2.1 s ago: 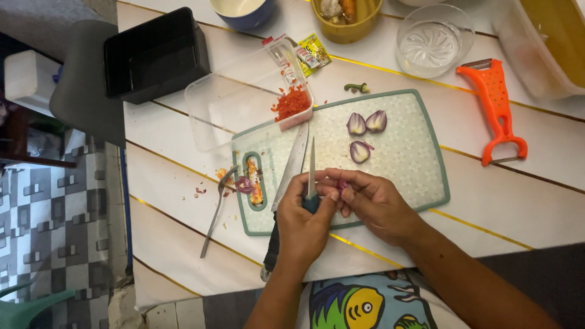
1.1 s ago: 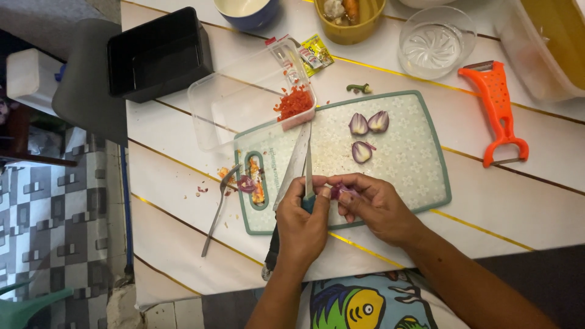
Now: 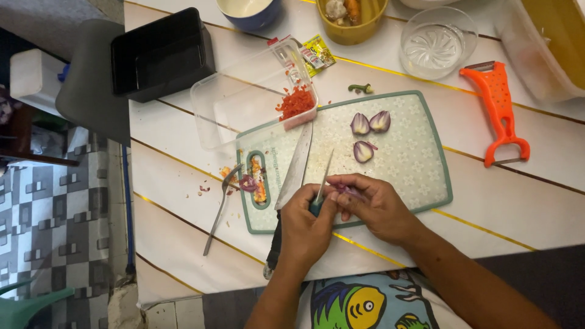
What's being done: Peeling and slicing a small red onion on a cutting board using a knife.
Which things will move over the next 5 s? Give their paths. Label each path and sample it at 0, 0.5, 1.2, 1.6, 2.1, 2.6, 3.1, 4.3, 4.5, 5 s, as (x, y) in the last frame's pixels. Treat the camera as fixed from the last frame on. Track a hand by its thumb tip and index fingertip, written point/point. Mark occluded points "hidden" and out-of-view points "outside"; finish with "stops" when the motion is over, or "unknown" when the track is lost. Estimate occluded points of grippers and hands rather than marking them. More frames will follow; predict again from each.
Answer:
small paring knife with teal handle: (321, 189) (313, 186) (267, 173) (198, 190) (234, 188) (312, 179) (317, 193) (303, 185) (314, 181) (292, 181)
piece of purple onion skin: hidden hidden (299, 182) (241, 187) (237, 197) (234, 207) stops
left hand: (333, 193)/(335, 195) (326, 192)/(330, 194) (295, 180)/(294, 186) (229, 187)/(219, 186) (253, 198)/(243, 178) (327, 192)/(327, 185) (332, 200)/(334, 201) (322, 194)/(312, 176) (327, 196)/(327, 180) (313, 193)/(311, 182)
right hand: (339, 197)/(328, 181) (342, 196)/(330, 182) (344, 197)/(336, 184) (342, 195)/(335, 176) (340, 201)/(333, 178) (339, 201)/(331, 182) (339, 204)/(331, 185) (338, 212)/(324, 187) (344, 214)/(322, 187) (350, 195)/(331, 172)

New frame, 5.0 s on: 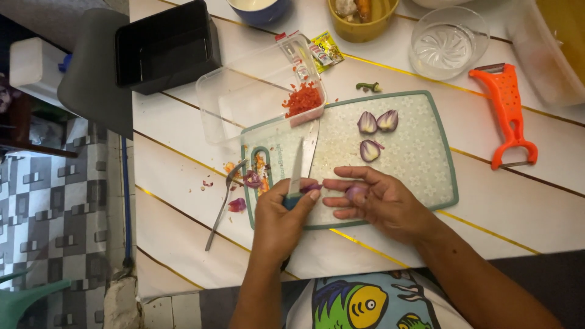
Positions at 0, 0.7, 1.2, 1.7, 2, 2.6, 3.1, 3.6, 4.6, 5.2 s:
small paring knife with teal handle: (295, 179) (331, 186) (335, 187) (309, 187) (305, 187) (302, 186) (311, 184) (306, 184) (311, 182) (305, 185)
red onion half: (356, 193) (356, 194) (383, 182) (420, 164) (418, 163) (408, 165) stops
red onion half: (369, 151) (369, 151) (369, 151) (369, 151) (369, 151) (369, 151) (369, 151) (358, 143) (327, 181) (330, 188)
left hand: (316, 192)/(315, 181) (360, 202)/(351, 192) (352, 200)/(349, 191) (328, 199)/(327, 191) (323, 200)/(322, 191) (322, 199)/(320, 191) (330, 199)/(327, 186) (327, 199)/(324, 186) (329, 192)/(329, 180) (332, 198)/(329, 198)
right hand: (354, 195)/(335, 171) (365, 181)/(337, 167) (387, 180)/(371, 161) (412, 168)/(413, 140) (410, 169)/(414, 153) (428, 159)/(434, 139) (388, 160)/(382, 155) (365, 160)/(368, 141) (343, 182)/(331, 167) (343, 189)/(332, 178)

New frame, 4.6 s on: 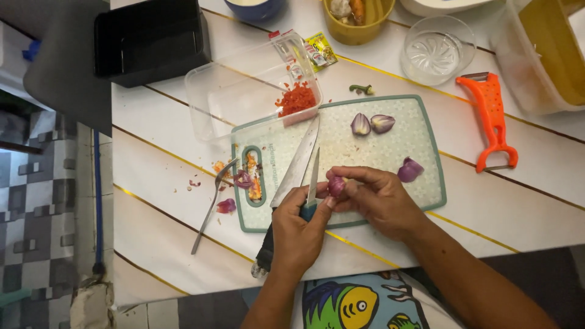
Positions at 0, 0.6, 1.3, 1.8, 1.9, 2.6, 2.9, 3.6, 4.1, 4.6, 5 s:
small paring knife with teal handle: (313, 187) (305, 190) (307, 181) (315, 185) (315, 183) (320, 182) (323, 183) stops
red onion half: (336, 186) (337, 194) (344, 195) (344, 193) (344, 195) (348, 193) (348, 192) stops
left hand: (331, 198)/(330, 185) (333, 203)/(329, 203) (334, 200)/(331, 191) (338, 198)/(332, 194) (338, 194)/(336, 191) (336, 193)/(337, 186) (333, 187)/(336, 180) (349, 194)/(343, 185) (340, 194)/(340, 192) (338, 194)/(337, 181) (348, 196)/(342, 191)
right hand: (344, 187)/(331, 172) (343, 194)/(331, 183) (347, 194)/(330, 180) (349, 195)/(330, 181) (349, 192)/(330, 181) (350, 186)/(328, 175) (353, 184)/(330, 177) (356, 179)/(335, 176) stops

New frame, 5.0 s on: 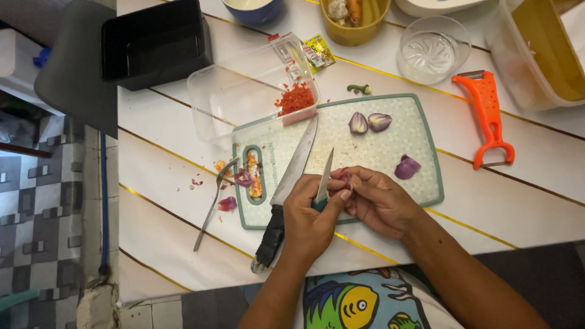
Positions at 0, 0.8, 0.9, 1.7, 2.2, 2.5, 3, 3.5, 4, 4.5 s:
small paring knife with teal handle: (324, 184) (319, 182) (311, 178) (280, 174) (217, 175) (229, 174) (234, 212) (270, 205) (272, 209) (274, 210)
red onion half: (346, 182) (342, 182) (341, 185) (342, 190) (339, 194) (335, 190) (296, 182) (288, 182) (291, 189) (291, 191)
left hand: (347, 191)/(342, 187) (335, 186)/(333, 188) (331, 189)/(330, 187) (306, 177)/(309, 174) (232, 182)/(225, 176) (218, 179)/(227, 166) (249, 211)/(244, 182) (274, 211)/(267, 180) (279, 215)/(271, 181) (280, 217)/(277, 184)
right hand: (353, 176)/(333, 174) (342, 187)/(326, 170) (343, 192)/(326, 172) (345, 195)/(327, 168) (341, 209)/(328, 183) (336, 206)/(323, 181) (296, 189)/(288, 177) (291, 190)/(282, 176) (295, 198)/(284, 183) (294, 201)/(284, 186)

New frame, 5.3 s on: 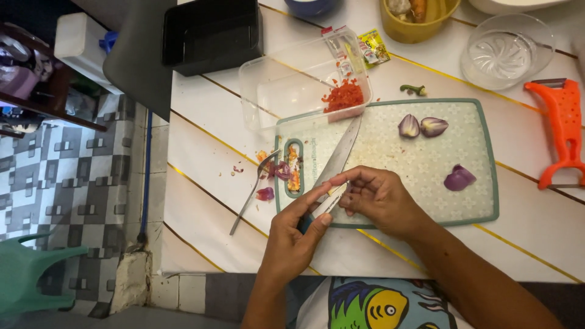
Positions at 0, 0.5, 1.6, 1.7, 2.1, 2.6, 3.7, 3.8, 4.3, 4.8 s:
left hand: (329, 214)/(330, 183) (329, 213)/(327, 184) (328, 210)/(329, 185) (324, 207)/(327, 180) (321, 217)/(317, 184) (328, 212)/(323, 180) stops
right hand: (339, 199)/(331, 184) (338, 201)/(331, 185) (338, 205)/(343, 194) (337, 205)/(336, 188) (337, 201)/(341, 182) (333, 201)/(333, 176) (337, 200)/(337, 181) (335, 202)/(337, 182) (334, 201)/(337, 185) (333, 199)/(343, 194)

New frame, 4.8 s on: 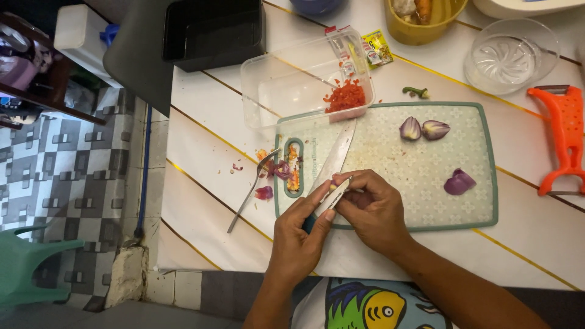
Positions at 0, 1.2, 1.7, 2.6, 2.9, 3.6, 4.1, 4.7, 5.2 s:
small paring knife with teal handle: (325, 205) (272, 180) (312, 196) (322, 200) (336, 208) (321, 195) (322, 196) (327, 200) (317, 198)
left hand: (332, 211)/(328, 181) (271, 185)/(276, 170) (341, 210)/(332, 197) (323, 203)/(331, 175) (335, 218)/(337, 189) (328, 199)/(323, 188) (341, 199)/(332, 189) (343, 206)/(339, 193) (340, 208)/(335, 189)
right hand: (335, 201)/(345, 196) (337, 197)/(339, 176) (352, 193)/(340, 183) (356, 186)/(340, 170) (358, 188)/(344, 169) (352, 195)/(337, 175) (349, 192)/(339, 179) (345, 189)/(340, 185) (348, 195)/(333, 180)

